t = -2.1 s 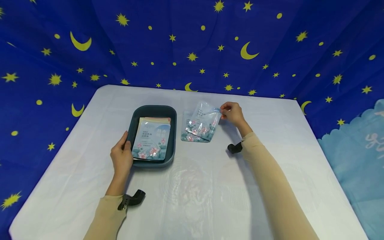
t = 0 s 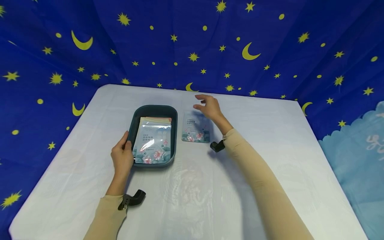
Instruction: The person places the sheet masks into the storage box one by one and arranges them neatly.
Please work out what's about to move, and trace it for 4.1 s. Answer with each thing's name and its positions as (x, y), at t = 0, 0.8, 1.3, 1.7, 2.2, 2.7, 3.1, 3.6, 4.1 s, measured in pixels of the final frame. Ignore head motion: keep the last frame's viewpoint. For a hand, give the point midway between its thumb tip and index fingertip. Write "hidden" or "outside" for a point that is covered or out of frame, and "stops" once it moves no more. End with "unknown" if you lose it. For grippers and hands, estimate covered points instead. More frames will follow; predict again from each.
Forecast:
light blue floral sheet mask packet: (196, 127) (196, 127) (195, 129) (195, 128) (198, 100) (166, 119) (156, 133) (152, 144) (152, 144)
right hand: (192, 102) (204, 116) (206, 117) (208, 116) (215, 93) (182, 100) (168, 113) (166, 116) (173, 116)

